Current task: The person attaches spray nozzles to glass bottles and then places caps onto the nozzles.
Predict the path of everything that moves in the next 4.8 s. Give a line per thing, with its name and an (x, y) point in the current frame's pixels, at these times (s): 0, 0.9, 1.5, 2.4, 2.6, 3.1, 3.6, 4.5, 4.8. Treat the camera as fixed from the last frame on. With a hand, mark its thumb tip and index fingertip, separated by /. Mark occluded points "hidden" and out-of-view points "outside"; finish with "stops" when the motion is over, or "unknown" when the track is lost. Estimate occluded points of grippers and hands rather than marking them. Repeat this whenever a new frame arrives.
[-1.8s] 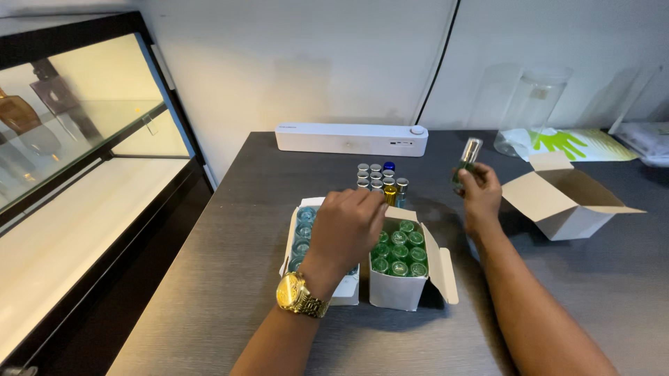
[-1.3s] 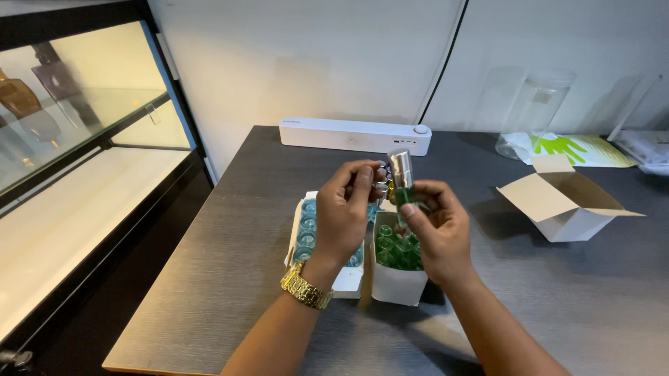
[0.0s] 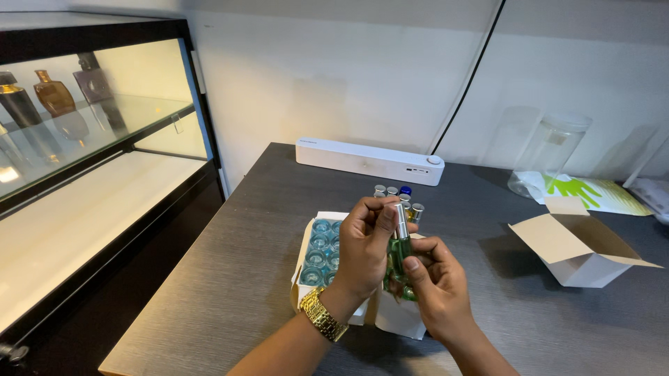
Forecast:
green glass spray bottle: (400, 252) (407, 253) (404, 256) (411, 253) (409, 254) (408, 256) (409, 258) (423, 255) (422, 252)
silver bottle cap: (397, 220) (405, 220) (399, 217) (407, 215) (403, 218) (386, 216) (384, 208) hidden hidden
left hand: (392, 210)/(399, 203) (405, 219)/(399, 198) (385, 206)/(401, 197) (395, 211)/(395, 194) (392, 212)/(402, 196) (417, 227)/(385, 196) (388, 209)/(379, 191) (412, 226)/(423, 215) (409, 221)/(417, 234)
right hand: (408, 261)/(405, 255) (415, 263)/(412, 251) (425, 261)/(399, 247) (405, 266)/(418, 252) (410, 267)/(416, 254) (406, 269)/(412, 254) (426, 263)/(416, 258) (444, 260)/(425, 251) (413, 264)/(430, 249)

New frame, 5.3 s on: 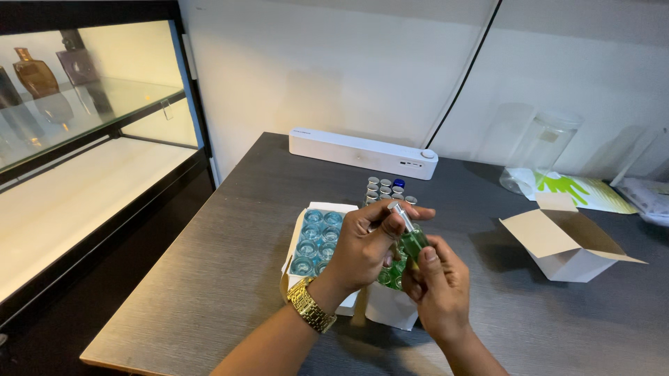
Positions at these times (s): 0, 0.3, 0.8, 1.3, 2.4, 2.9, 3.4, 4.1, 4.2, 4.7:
left hand: (401, 216)/(417, 219) (403, 217)/(416, 226) (407, 222)/(402, 221) (397, 209)/(412, 194) (389, 204)/(407, 208) (392, 205)/(409, 211) (400, 212)/(411, 200) (403, 220)/(415, 208) (403, 217)/(414, 212) (401, 216)/(403, 223)
right hand: (426, 249)/(407, 252) (433, 240)/(414, 278) (398, 260)/(419, 237) (432, 249)/(401, 247) (405, 255)/(417, 240) (436, 236)/(400, 275) (404, 257)/(416, 244) (433, 245)/(422, 281) (436, 242)/(428, 282) (440, 248)/(422, 258)

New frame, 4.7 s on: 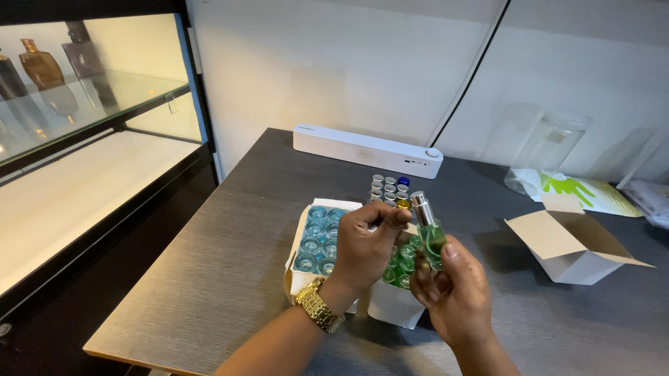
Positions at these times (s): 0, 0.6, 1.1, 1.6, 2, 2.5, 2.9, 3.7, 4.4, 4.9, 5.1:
green glass spray bottle: (432, 240) (425, 243) (422, 244) (423, 248) (423, 249) (436, 243) (440, 245) (425, 251) (418, 255) (419, 249) (416, 245)
left hand: (407, 215)/(410, 222) (414, 223)/(402, 198) (389, 208)/(391, 202) (412, 227)/(396, 205) (394, 215)/(388, 218) (373, 206)/(382, 223) (407, 219)/(405, 210) (404, 213)/(418, 210) (400, 210)/(415, 212) (399, 208)/(415, 214) (393, 206)/(404, 202)
right hand: (446, 247)/(428, 258) (435, 253)/(430, 265) (423, 258)/(426, 256) (413, 264)/(440, 254) (418, 260)/(442, 255) (427, 257)/(445, 248) (443, 258)/(444, 239) (425, 264)/(426, 243) (406, 269)/(426, 251) (433, 262)/(418, 252) (411, 266)/(427, 239)

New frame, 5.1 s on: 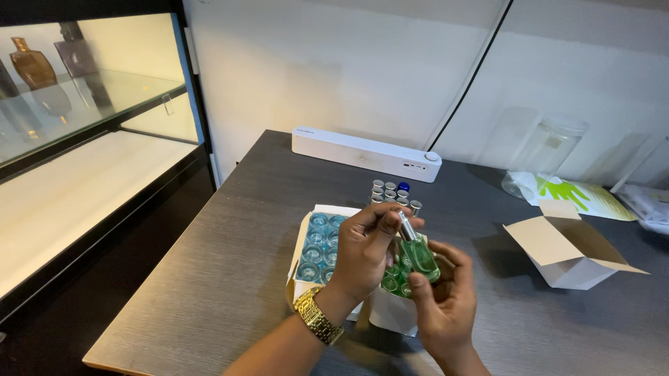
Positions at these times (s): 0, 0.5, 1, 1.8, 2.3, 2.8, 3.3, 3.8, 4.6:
green glass spray bottle: (419, 255) (419, 251) (409, 252) (412, 252) (418, 256) (424, 265) (423, 269) (429, 263) (437, 265)
left hand: (397, 217)/(408, 213) (393, 212)/(408, 215) (394, 212)/(406, 211) (388, 210)/(406, 212) (398, 216)/(408, 213) (410, 225)/(421, 223) (419, 230)/(421, 230) (424, 247)/(415, 219) (427, 259)/(437, 236)
right hand: (414, 275)/(430, 248) (425, 272)/(430, 258) (409, 275)/(431, 250) (424, 271)/(429, 242) (415, 276)/(429, 262) (441, 270)/(418, 282) (406, 278)/(409, 286) (413, 269)/(429, 255) (416, 263)/(428, 256)

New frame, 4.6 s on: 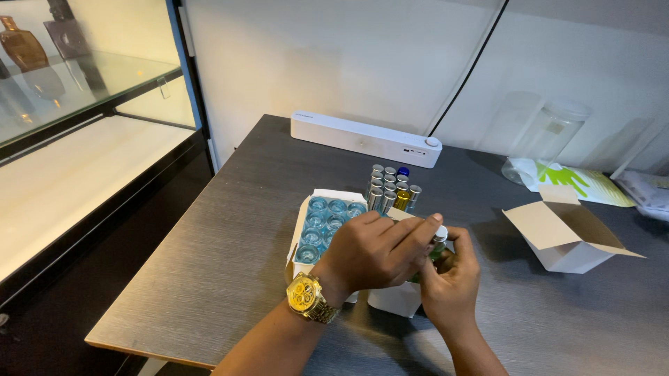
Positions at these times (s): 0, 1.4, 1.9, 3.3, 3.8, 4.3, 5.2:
green glass spray bottle: (437, 249) (423, 254) (413, 243) (412, 255) (411, 253) (417, 236) (429, 250)
left hand: (427, 242)/(437, 219) (411, 211)/(416, 213) (398, 199)/(406, 205) (420, 213)/(421, 221) (416, 210)/(417, 217) (397, 194)/(402, 202) (419, 219)/(418, 219)
right hand: (415, 246)/(427, 240) (402, 254)/(433, 251) (415, 255)/(412, 244) (432, 246)/(420, 279) (391, 263)/(406, 277) (411, 249)/(422, 235) (434, 243)/(435, 275)

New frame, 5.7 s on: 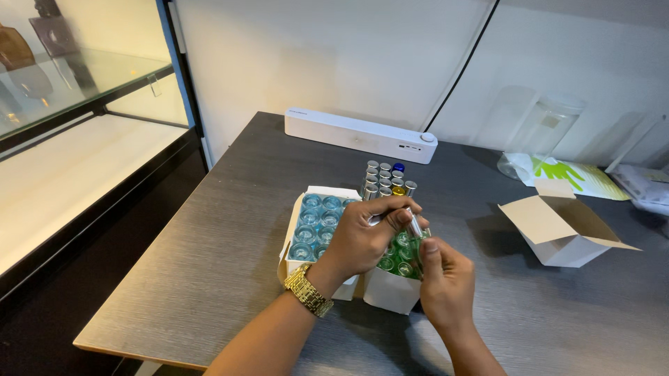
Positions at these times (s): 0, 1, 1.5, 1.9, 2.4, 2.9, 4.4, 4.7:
green glass spray bottle: (422, 249) (394, 229) (412, 241) (422, 257) (456, 243) (423, 254) (418, 249) (416, 248)
silver bottle cap: (374, 219) hidden hidden hidden (365, 212) (395, 213) (406, 218) (403, 218)
left hand: (411, 213)/(421, 212) (379, 183)/(392, 193) (400, 204)/(404, 200) (412, 218)/(424, 217) (361, 190)/(373, 180) (411, 216)/(409, 202) (395, 205)/(412, 194) (399, 206)/(408, 196)
right hand: (427, 242)/(428, 274) (395, 263)/(411, 240) (403, 252)/(427, 244) (434, 249)/(420, 276) (448, 238)/(460, 236) (401, 251)/(430, 243) (417, 255)/(426, 232) (407, 256)/(422, 232)

